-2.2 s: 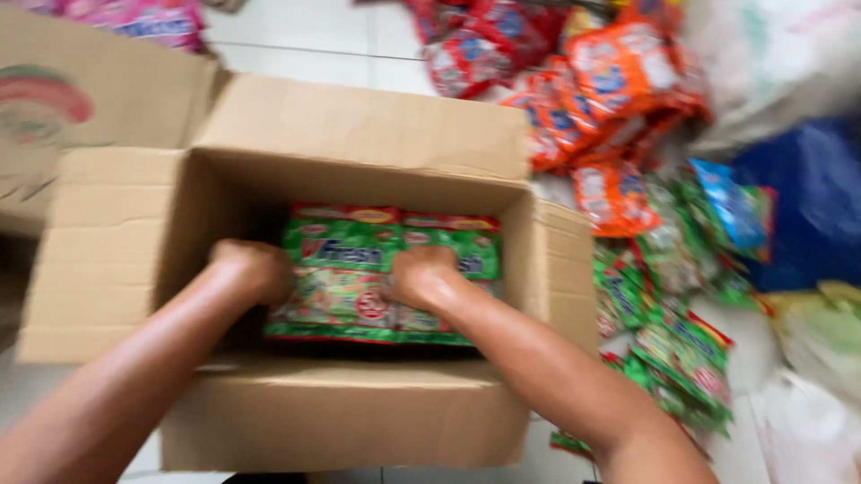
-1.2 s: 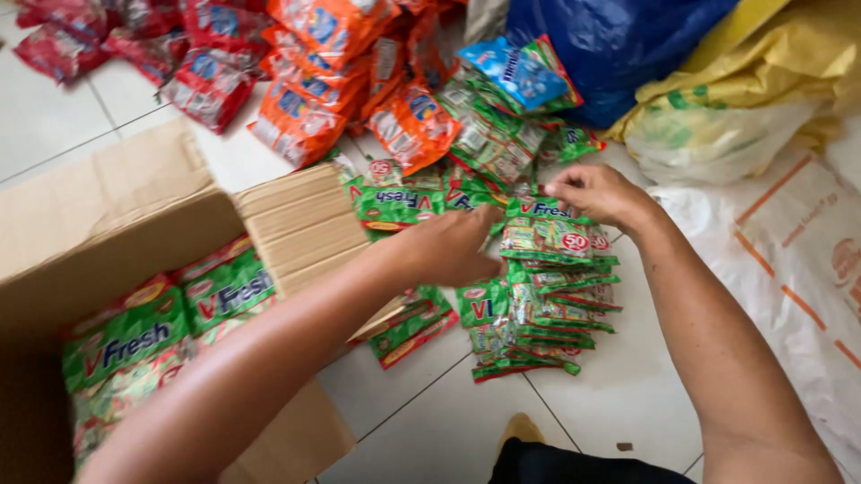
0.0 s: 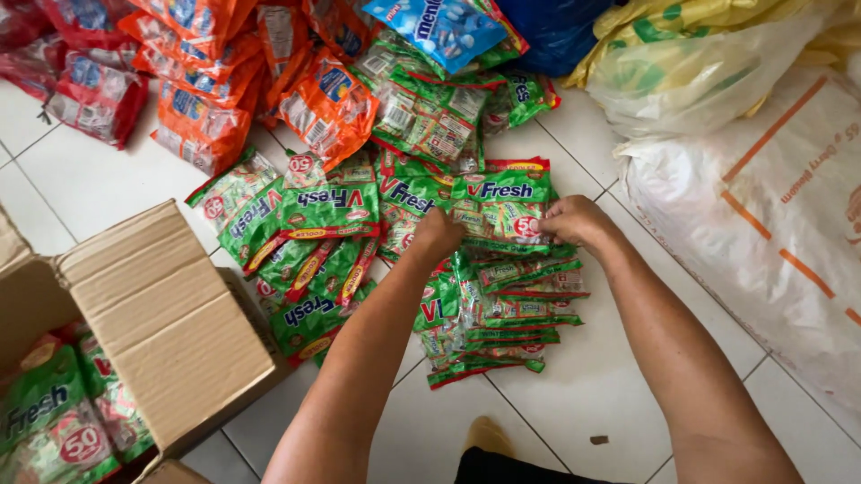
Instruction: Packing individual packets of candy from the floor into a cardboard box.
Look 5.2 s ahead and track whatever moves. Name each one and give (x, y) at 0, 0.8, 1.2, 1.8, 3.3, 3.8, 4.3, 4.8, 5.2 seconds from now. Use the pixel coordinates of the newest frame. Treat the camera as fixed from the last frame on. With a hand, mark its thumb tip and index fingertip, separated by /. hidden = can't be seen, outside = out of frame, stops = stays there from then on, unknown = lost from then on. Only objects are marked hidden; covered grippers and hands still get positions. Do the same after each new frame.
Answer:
green VFresh gum packet: (500, 206) (484, 158) (302, 189) outside outside outside outside outside outside
left hand: (461, 226)/(445, 220) (456, 192)/(441, 155) (259, 315)/(232, 253) outside outside outside outside outside outside
right hand: (536, 227)/(546, 229) (533, 189)/(525, 176) (416, 232)/(399, 192) (81, 432)/outside outside outside outside outside/(29, 472) outside

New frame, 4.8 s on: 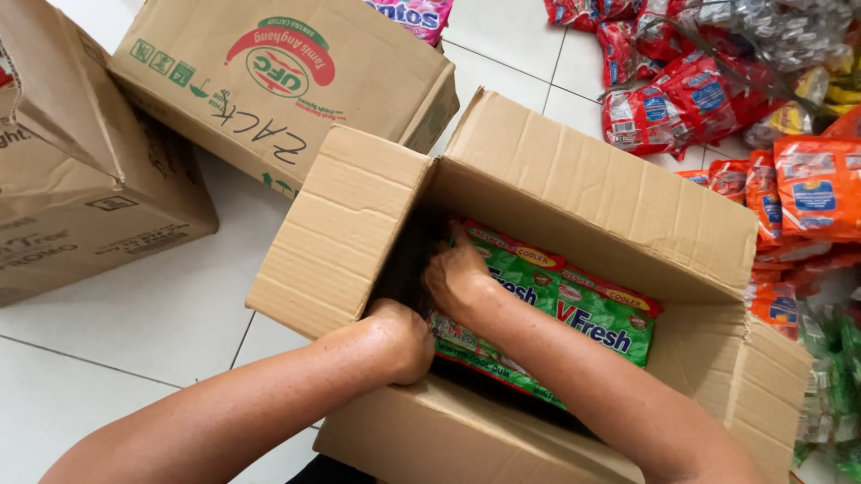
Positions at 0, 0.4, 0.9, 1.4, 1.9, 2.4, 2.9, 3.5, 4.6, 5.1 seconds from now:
green VFresh gum packet: (420, 273) (423, 262) (427, 248) stops
green VFresh gum packet: outside outside outside outside outside outside outside outside (685, 373) (517, 283)
left hand: (413, 364)/(410, 354) (419, 354)/(409, 350) (534, 409)/(511, 381) outside outside outside outside outside (626, 442)/(638, 382) (480, 412)/(493, 346)
right hand: (444, 285)/(454, 283) (436, 295)/(434, 286) (699, 413)/(670, 385) outside outside outside outside outside outside/(772, 426) (577, 361)/(554, 310)

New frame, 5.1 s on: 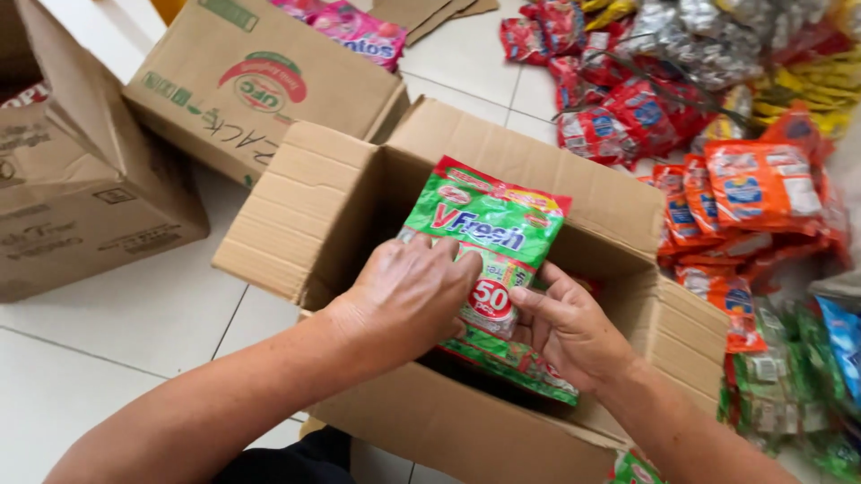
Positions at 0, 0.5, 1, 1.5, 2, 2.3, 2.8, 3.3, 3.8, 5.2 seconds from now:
green VFresh gum packet: (480, 247) (418, 235) (402, 231) (403, 234) (402, 243) stops
left hand: (447, 329)/(454, 275) (435, 312)/(405, 271) (390, 269)/(387, 264) (398, 292)/(389, 256) (384, 312)/(394, 288) (402, 303)/(399, 285) (478, 306)/(471, 274) outside outside outside/(743, 471)
right hand: (518, 287)/(505, 259) (422, 257)/(424, 245) (386, 255)/(397, 250) (392, 266)/(401, 257) (393, 282)/(390, 267) (404, 273)/(391, 262) (595, 300)/(574, 288) (824, 428)/(801, 405) outside outside

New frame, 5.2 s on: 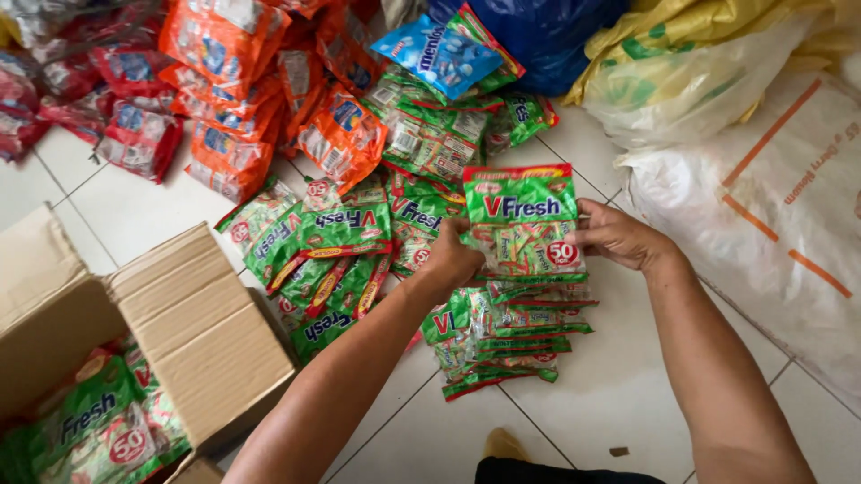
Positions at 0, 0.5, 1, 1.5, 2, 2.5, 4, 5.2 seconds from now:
green VFresh gum packet: (525, 226) (481, 207) (363, 224) (43, 400) outside outside outside outside
left hand: (485, 261)/(470, 230) (454, 216)/(433, 206) (335, 237)/(317, 198) (17, 412)/outside outside outside outside outside
right hand: (567, 239)/(553, 216) (529, 228)/(518, 183) (444, 246)/(426, 194) (268, 341)/(246, 301) outside outside outside outside

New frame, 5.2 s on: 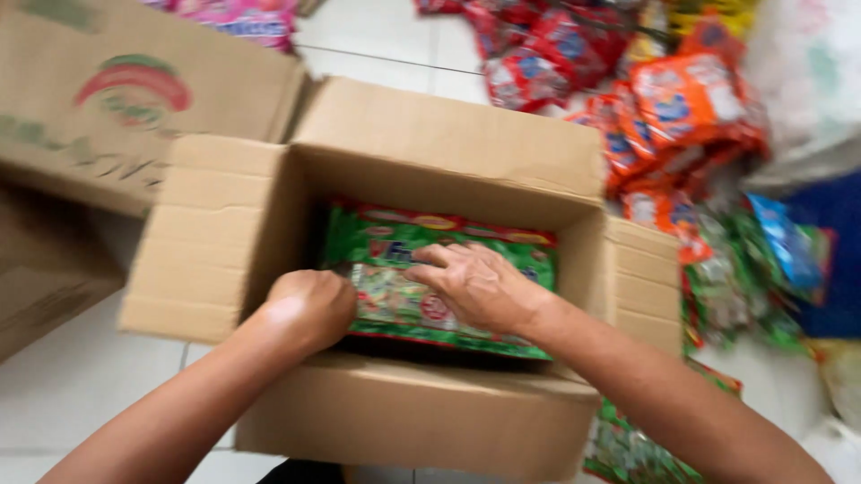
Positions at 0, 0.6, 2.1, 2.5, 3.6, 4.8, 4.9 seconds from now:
green VFresh gum packet: (784, 470) (784, 470) (689, 408) (689, 422) (787, 379) (628, 357) (580, 338)
left hand: (339, 308)/(334, 313) (580, 394)/(580, 373) (684, 410)/(664, 371) (674, 414)/(649, 390) (740, 383)/(758, 345) (601, 424)/(608, 378) (558, 445)/(561, 365)
right hand: (440, 294)/(410, 271) (719, 332)/(707, 311) (711, 441)/(711, 432) (716, 456)/(714, 449) (819, 430)/(801, 392) (657, 372)/(630, 319) (591, 346)/(568, 305)

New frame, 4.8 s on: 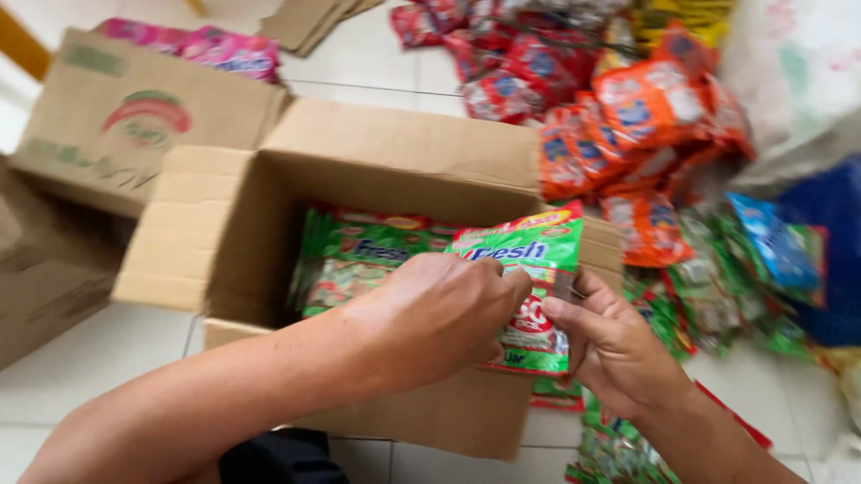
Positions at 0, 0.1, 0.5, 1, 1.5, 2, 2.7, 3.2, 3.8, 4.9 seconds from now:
green VFresh gum packet: (525, 289) (481, 274) (327, 215) (283, 174) (287, 182) (291, 220) (291, 225) (299, 242) (306, 255) (293, 236)
left hand: (492, 340)/(495, 299) (452, 356)/(451, 286) (312, 277)/(309, 219) (265, 214)/(266, 203) (268, 243)/(265, 243) (290, 268)/(282, 270) (293, 281)/(286, 287) (296, 281)/(296, 270) (298, 291)/(291, 297) (297, 276)/(280, 271)
right hand: (552, 302)/(536, 263) (495, 282)/(483, 253) (329, 228)/(330, 220) (306, 188)/(306, 180) (287, 219)/(290, 216) (306, 245)/(306, 241) (301, 260)/(304, 247) (315, 232)/(306, 230) (315, 236)/(317, 233) (568, 310)/(549, 293)

